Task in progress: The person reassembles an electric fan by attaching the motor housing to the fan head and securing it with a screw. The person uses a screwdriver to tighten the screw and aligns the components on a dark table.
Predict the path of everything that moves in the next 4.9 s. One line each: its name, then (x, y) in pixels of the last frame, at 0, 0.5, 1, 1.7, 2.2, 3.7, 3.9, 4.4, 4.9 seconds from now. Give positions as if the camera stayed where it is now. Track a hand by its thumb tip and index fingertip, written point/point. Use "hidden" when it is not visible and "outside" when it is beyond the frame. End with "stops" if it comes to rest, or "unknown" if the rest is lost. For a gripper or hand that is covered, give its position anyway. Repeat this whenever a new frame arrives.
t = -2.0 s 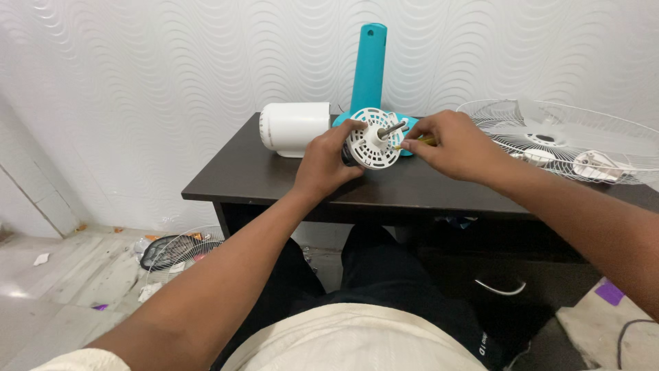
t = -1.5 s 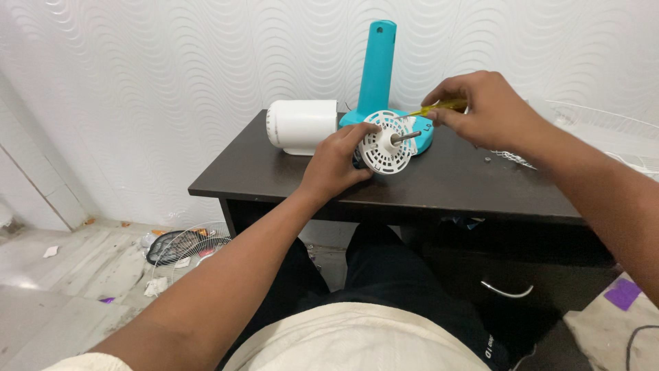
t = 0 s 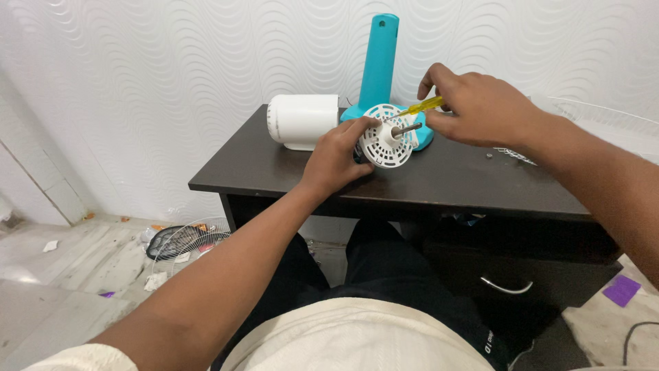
fan motor with white vented faceplate: (385, 136) (385, 136) (384, 136) (385, 137) (384, 136) (389, 137) (388, 139) (406, 138) (401, 132)
left hand: (372, 167)/(375, 124) (373, 167)/(376, 123) (372, 168)/(375, 125) (372, 167)/(376, 125) (372, 166)/(374, 123) (381, 168)/(360, 86) (384, 168)/(361, 85) (301, 102)/(268, 70) (308, 120)/(277, 102)
right hand: (433, 116)/(434, 97) (428, 115)/(429, 94) (430, 116)/(430, 96) (418, 103)/(437, 102) (424, 114)/(422, 103) (390, 186)/(401, 101) (387, 180)/(379, 103) (410, 132)/(413, 108) (408, 123)/(411, 102)

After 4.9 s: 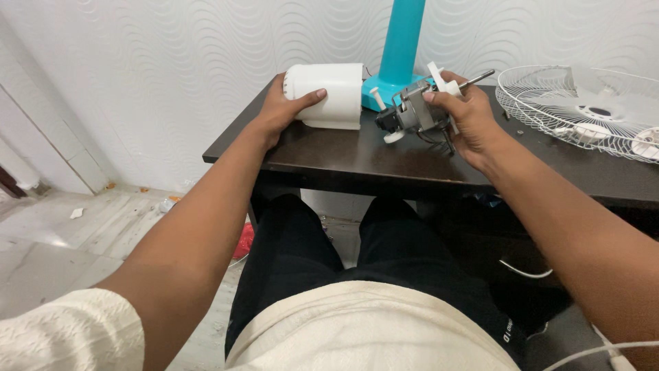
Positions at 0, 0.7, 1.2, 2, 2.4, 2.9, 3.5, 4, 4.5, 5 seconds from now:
fan motor with white vented faceplate: (422, 107) (416, 73) (402, 75) (398, 70) (390, 76) (392, 75) (394, 79) (374, 65) (379, 51) (387, 66)
white cylindrical motor housing: (324, 95) (347, 92) (354, 105) (356, 107) (352, 108) (351, 105) (353, 109) (354, 101) (357, 98) (359, 108)
left hand: (324, 93)/(293, 75) (335, 109)/(321, 81) (353, 144)/(345, 83) (359, 142)/(345, 93) (361, 147)/(340, 95) (364, 149)/(350, 76) (367, 148)/(352, 83) (359, 134)/(341, 87) (340, 102)/(346, 102) (339, 113)/(346, 99)
right hand: (430, 97)/(435, 75) (420, 76)/(439, 29) (389, 121)/(398, 37) (383, 114)/(395, 31) (368, 118)/(385, 42) (368, 114)/(392, 40) (368, 113)/(394, 46) (381, 79)/(384, 46) (400, 45)/(388, 51) (366, 63)/(377, 38)

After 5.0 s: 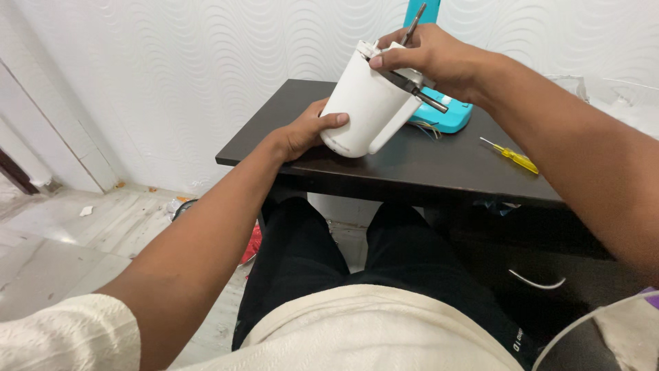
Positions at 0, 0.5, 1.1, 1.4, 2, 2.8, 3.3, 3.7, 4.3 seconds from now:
fan motor with white vented faceplate: (393, 70) (384, 87) (410, 116) (416, 111) (416, 105) (426, 98) (429, 92) (418, 78) (379, 41)
white cylindrical motor housing: (366, 110) (339, 95) (362, 110) (365, 111) (368, 109) (378, 111) (383, 108) (376, 95) (354, 81)
left hand: (345, 115)/(352, 102) (316, 76)/(326, 82) (348, 126)/(340, 73) (351, 134)/(342, 76) (357, 136)/(344, 78) (371, 146)/(361, 84) (376, 146)/(361, 84) (376, 132)/(348, 78) (326, 81)/(351, 96)
right hand: (373, 67)/(383, 43) (370, 107)/(387, 44) (404, 161)/(415, 79) (407, 152)/(419, 77) (396, 118)/(416, 79) (422, 104)/(430, 72) (425, 97)/(439, 66) (401, 60)/(408, 59) (371, 25)/(368, 19)

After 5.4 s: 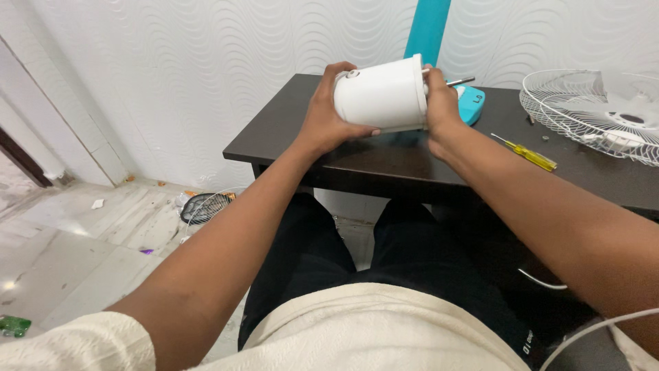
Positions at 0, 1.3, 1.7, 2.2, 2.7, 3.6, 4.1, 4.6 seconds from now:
fan motor with white vented faceplate: (421, 91) (377, 80) (367, 67) (362, 61) (360, 63) (366, 58) (358, 62) (379, 72)
white cylindrical motor housing: (379, 96) (344, 101) (345, 102) (352, 108) (358, 112) (363, 109) (359, 112) (366, 116)
left hand: (378, 135)/(356, 70) (319, 76)/(313, 88) (314, 78)/(313, 94) (320, 87)/(318, 101) (322, 95)/(329, 96) (325, 98)/(334, 90) (325, 103)/(337, 94) (335, 102)/(347, 86)
right hand: (430, 68)/(410, 76) (355, 122)/(384, 40) (354, 110)/(366, 40) (354, 100)/(370, 45) (354, 97)/(353, 51) (351, 80)/(355, 54) (345, 94)/(350, 54) (368, 109)/(375, 54)

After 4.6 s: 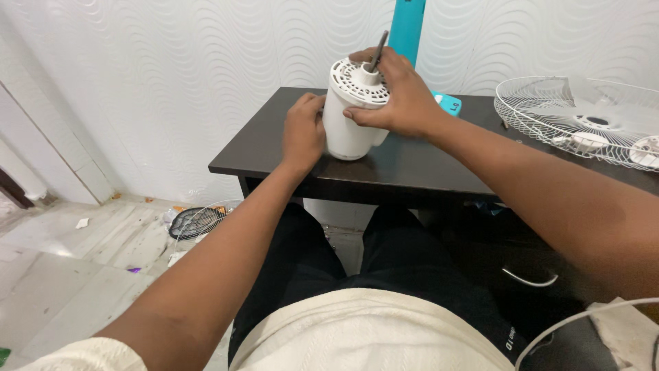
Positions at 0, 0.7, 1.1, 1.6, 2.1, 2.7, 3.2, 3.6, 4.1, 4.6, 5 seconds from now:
fan motor with white vented faceplate: (360, 82) (373, 91) (377, 92) (386, 97) (382, 96) (368, 79) (356, 75) (352, 74) (354, 74) (355, 75) (373, 91)
white cylindrical motor housing: (350, 125) (347, 121) (351, 121) (354, 122) (353, 122) (344, 113) (345, 109) (345, 107) (347, 108) (348, 110) (351, 112)
yellow screwdriver: (496, 156) (496, 156) (496, 156) (496, 156) (496, 156) (496, 156) (496, 156) (496, 156) (499, 159) (501, 161) (476, 111)
left hand: (320, 112)/(331, 97) (328, 102)/(344, 83) (331, 101)/(347, 83) (338, 102)/(352, 84) (337, 98)/(353, 85) (311, 87)/(314, 72) (367, 131)/(331, 71) (365, 127)/(324, 78) (367, 128)/(329, 79) (367, 129)/(327, 79) (370, 140)/(341, 78)
right hand: (351, 118)/(355, 66) (360, 130)/(363, 65) (369, 110)/(371, 62) (366, 104)/(378, 70) (364, 106)/(380, 72) (357, 122)/(364, 61) (354, 120)/(358, 57) (393, 105)/(396, 89) (394, 101)/(397, 107) (469, 154)/(489, 149) (461, 104)/(465, 101)

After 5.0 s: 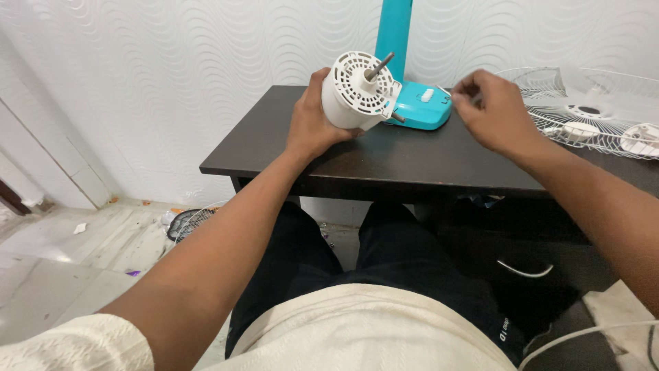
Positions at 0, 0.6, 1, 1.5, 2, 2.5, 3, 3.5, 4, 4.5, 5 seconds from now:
fan motor with white vented faceplate: (364, 83) (366, 89) (371, 94) (378, 103) (381, 109) (380, 109) (384, 107) (385, 105) (388, 100) (384, 81) (374, 78)
white cylindrical motor housing: (343, 106) (342, 105) (345, 106) (352, 109) (356, 113) (354, 112) (357, 111) (359, 109) (362, 105) (372, 116) (366, 113)
yellow screwdriver: (465, 101) (384, 93) (390, 94) (397, 110) (399, 119) (401, 114) (410, 112) (406, 111) (444, 87) (441, 55) (454, 95)
left hand: (362, 134)/(332, 72) (362, 135)/(340, 71) (363, 137)/(344, 74) (367, 134)/(353, 77) (356, 139)/(356, 76) (354, 140)/(356, 78) (352, 139)/(357, 78) (355, 139)/(359, 75) (359, 140)/(360, 74) (389, 139)/(363, 80) (384, 132)/(348, 79)
right hand: (452, 95)/(456, 92) (372, 101)/(372, 86) (377, 105)/(376, 90) (385, 119)/(385, 106) (384, 128)/(383, 118) (385, 121)/(386, 113) (388, 117)/(387, 106) (389, 116)/(389, 107) (400, 106)/(420, 76) (399, 85)/(416, 45) (422, 118)/(435, 85)

